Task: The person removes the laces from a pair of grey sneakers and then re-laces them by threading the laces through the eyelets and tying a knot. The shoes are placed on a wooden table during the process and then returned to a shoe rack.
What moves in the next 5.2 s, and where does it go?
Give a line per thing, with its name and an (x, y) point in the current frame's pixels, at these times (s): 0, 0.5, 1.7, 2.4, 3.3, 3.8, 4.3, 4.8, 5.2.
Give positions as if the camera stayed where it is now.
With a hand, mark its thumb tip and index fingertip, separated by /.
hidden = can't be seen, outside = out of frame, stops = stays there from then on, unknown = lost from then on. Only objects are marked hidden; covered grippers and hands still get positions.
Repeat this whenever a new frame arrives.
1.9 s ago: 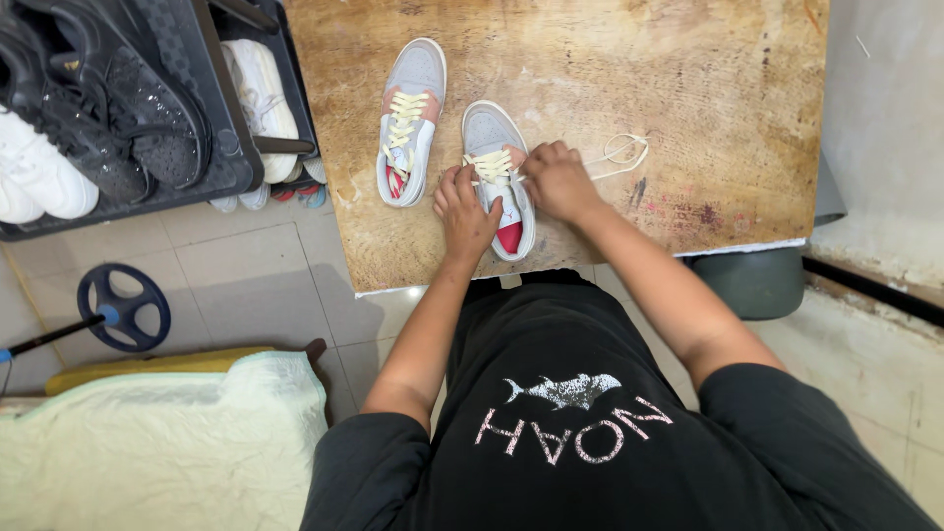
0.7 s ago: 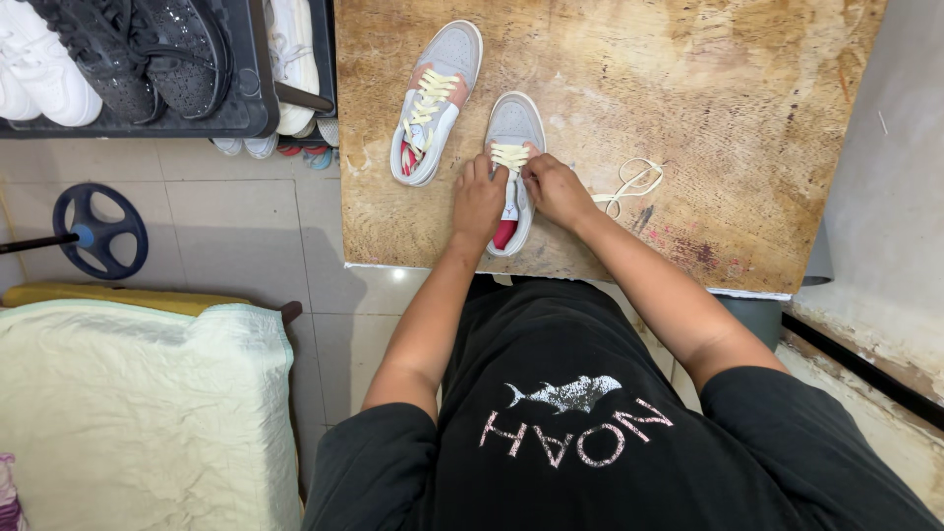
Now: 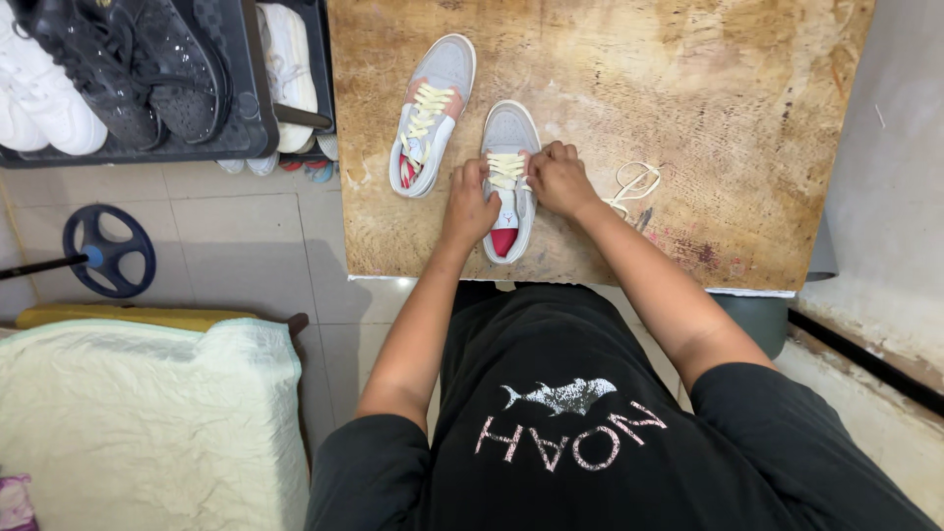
grey and pink sneaker: (507, 180) (514, 186) (533, 209) (530, 198) (532, 188) (537, 194) (547, 210) (553, 196) (559, 186)
cream shoelace: (509, 168) (538, 186) (547, 200) (536, 190) (540, 178) (544, 183) (565, 189) (546, 185) (545, 178)
left hand: (493, 191)/(487, 160) (545, 198)/(541, 172) (526, 227)/(520, 208) (530, 228)/(510, 208) (530, 209)/(511, 189) (539, 213)/(524, 187) (540, 204)/(529, 189) (530, 194)/(526, 190) (531, 196)/(531, 195)
right hand: (531, 178)/(535, 169) (552, 183)/(543, 186) (566, 202)/(562, 198) (550, 208)/(547, 205) (547, 193)/(549, 191) (550, 193)/(551, 183) (565, 154)/(562, 150) (549, 193)/(557, 179) (548, 186)/(554, 175)

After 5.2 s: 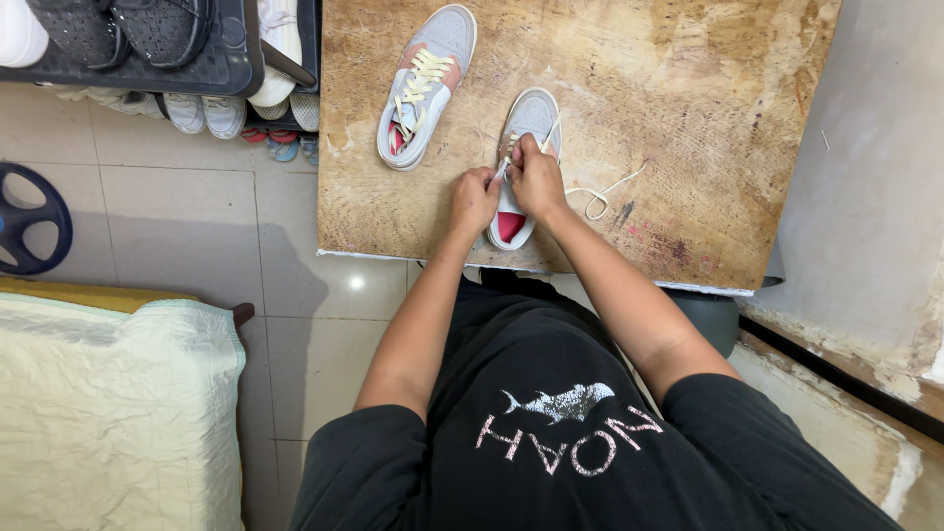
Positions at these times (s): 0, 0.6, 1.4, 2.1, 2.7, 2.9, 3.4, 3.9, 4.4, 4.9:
grey and pink sneaker: (524, 165) (518, 165) (511, 145) (505, 159) (501, 151) stops
cream shoelace: (510, 156) (499, 158) (509, 133) (516, 143) (500, 143) (499, 138) (498, 140) (494, 135) (491, 131) (486, 141)
left hand: (496, 174)/(495, 174) (473, 167)/(468, 169) (477, 153)/(474, 148) (489, 170)/(483, 168) (444, 177)/(442, 165) (480, 161)/(478, 161) (412, 175)/(413, 174) (478, 159)/(476, 159) (486, 144)/(475, 158) (473, 152)/(475, 168)
right hand: (513, 165)/(519, 153) (508, 183)/(515, 153) (518, 157)/(539, 138) (542, 59)/(537, 38) (514, 168)/(532, 168) (515, 167)/(530, 170) (519, 168)/(533, 173) (509, 148)/(511, 140) (503, 153)/(496, 139) (494, 162)/(497, 149)

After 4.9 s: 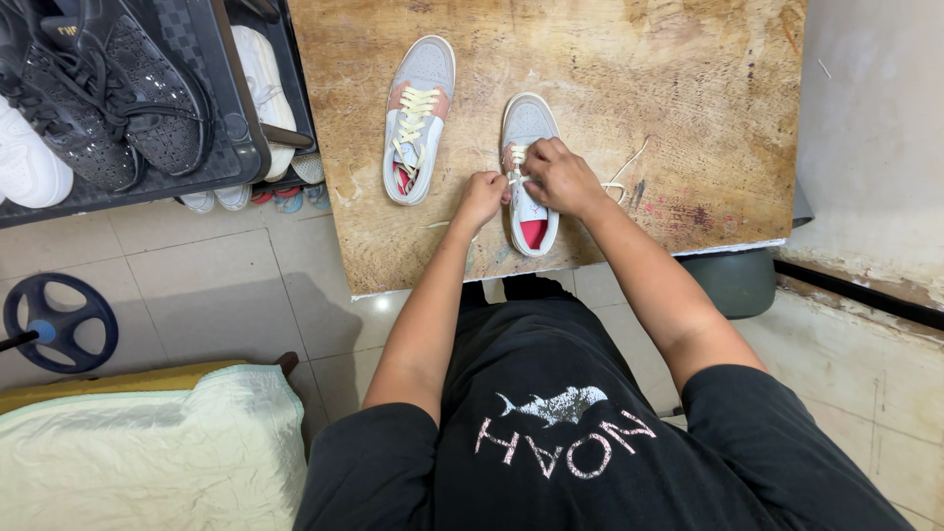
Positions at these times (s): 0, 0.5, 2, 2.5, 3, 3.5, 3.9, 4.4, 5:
cream shoelace: (516, 167) (523, 173) (516, 166) (517, 171) (547, 167) (544, 165) (530, 147) stops
left hand: (504, 178)/(508, 192) (515, 187)/(507, 191) (513, 175)/(500, 158) (484, 197)/(487, 203) (518, 169)/(506, 195) (538, 159)/(538, 154) (539, 171)/(538, 172) (542, 182)/(538, 181) (548, 184)/(545, 183)
right hand: (529, 186)/(529, 173) (535, 168)/(537, 164) (530, 183)/(530, 166) (540, 193)/(542, 158) (546, 200)/(561, 186) (555, 191)/(558, 182) stops

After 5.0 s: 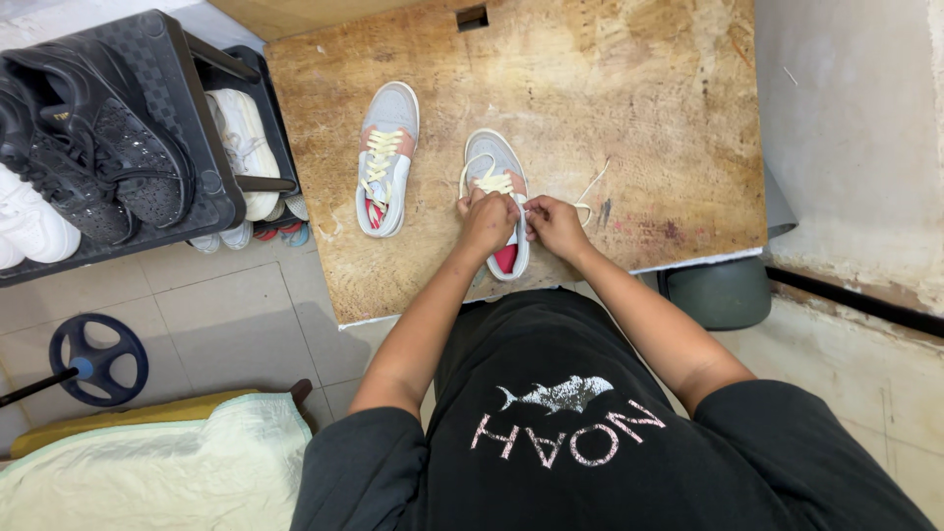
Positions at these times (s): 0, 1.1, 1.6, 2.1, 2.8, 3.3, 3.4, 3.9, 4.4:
cream shoelace: (494, 184) (496, 206) (487, 205) (490, 210) (478, 218) (495, 201) stops
left hand: (516, 217)/(515, 216) (475, 224)/(452, 206) (475, 226)/(458, 212) (484, 234)/(469, 220) (487, 238)/(474, 229) (483, 230)/(481, 223) (482, 230)/(482, 223) (477, 224)/(479, 219) (468, 224)/(467, 224)
right hand: (529, 216)/(526, 212) (555, 214)/(556, 210) (506, 220)/(509, 218) (530, 199)/(513, 203) (508, 197)/(494, 197) (488, 226)/(493, 228) (486, 226)/(491, 226) (484, 222)/(489, 227) (490, 231)/(493, 218)

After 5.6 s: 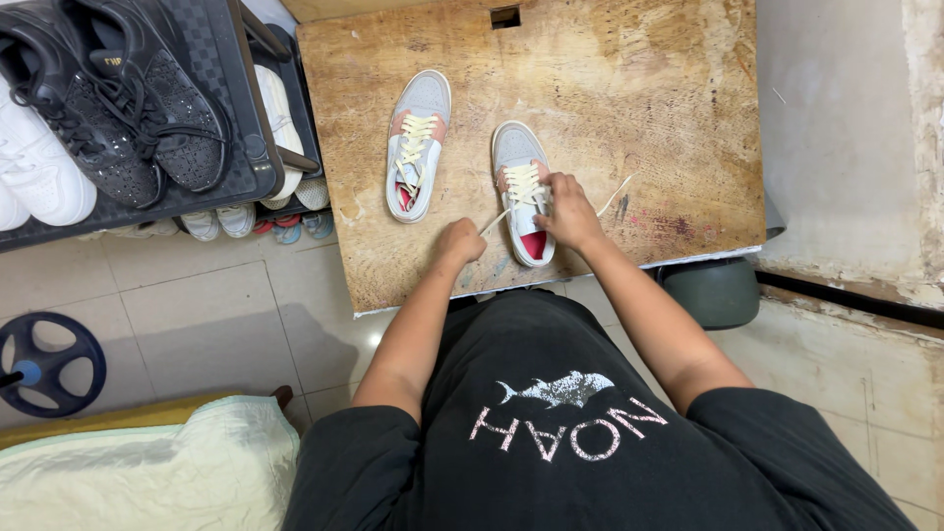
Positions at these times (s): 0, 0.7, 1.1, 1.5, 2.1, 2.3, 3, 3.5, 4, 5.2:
grey and pink sneaker: (524, 193) (537, 194) (534, 188) (530, 189) (542, 183) (538, 184) (536, 189) (533, 182) (531, 172) (526, 173)
cream shoelace: (519, 187) (532, 183) (530, 175) (524, 180) (544, 171) (536, 174) (544, 177) (549, 171) (532, 159) (531, 181)
left hand: (476, 241)/(475, 238) (499, 218)/(498, 199) (518, 212)/(519, 206) (507, 200)/(518, 220) (522, 205)/(517, 205) (513, 204)/(508, 205) (507, 190)/(504, 198) (527, 161)/(525, 163) (546, 187)/(542, 185) (519, 203)/(508, 174)
right hand: (536, 219)/(547, 183) (543, 210)/(540, 196) (538, 203)/(538, 194) (535, 211)/(533, 201) (534, 202)/(538, 199) (538, 199)/(547, 190) (552, 207)/(561, 200) (557, 202)/(560, 195) (556, 192)/(553, 187) (667, 182)/(673, 179)

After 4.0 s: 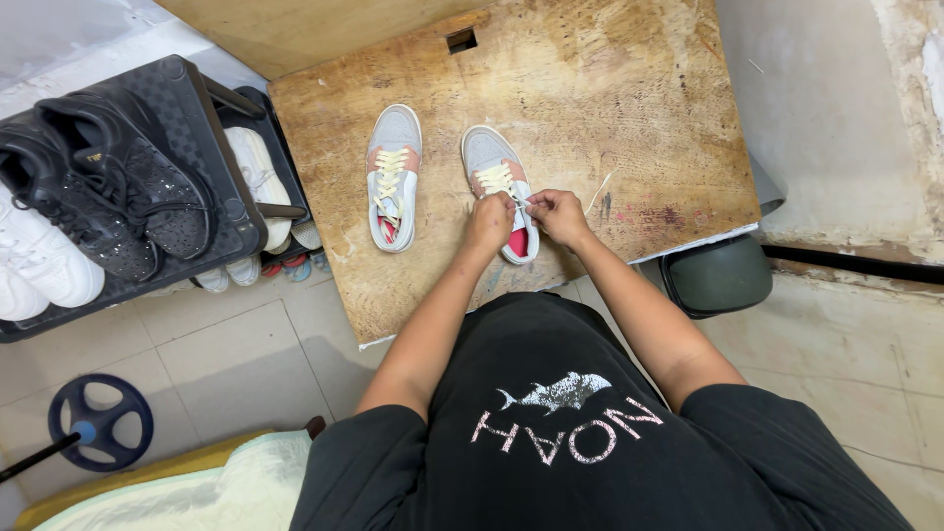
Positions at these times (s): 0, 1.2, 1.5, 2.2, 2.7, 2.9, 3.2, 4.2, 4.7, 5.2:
grey and pink sneaker: (500, 193) (492, 196) (488, 197) (487, 197) (489, 198) (491, 203) (498, 206) stops
cream shoelace: (497, 181) (505, 200) (486, 192) (486, 194) (486, 187) (484, 186) (494, 196) stops
left hand: (513, 207)/(510, 205) (489, 224)/(475, 199) (485, 224)/(472, 201) (483, 222)/(469, 203) (485, 227)/(464, 207) (485, 230)/(469, 220) (487, 233)/(474, 226) (482, 236)/(481, 235) (478, 238)/(478, 232) (456, 243)/(455, 246)
right hand: (529, 209)/(526, 204) (636, 187)/(643, 184) (516, 215)/(515, 208) (504, 214)/(511, 216) (518, 181)/(507, 185) (535, 159)/(519, 159) (533, 165)/(518, 163) (488, 227)/(488, 215) (491, 236)/(491, 223) (494, 242)/(488, 222)

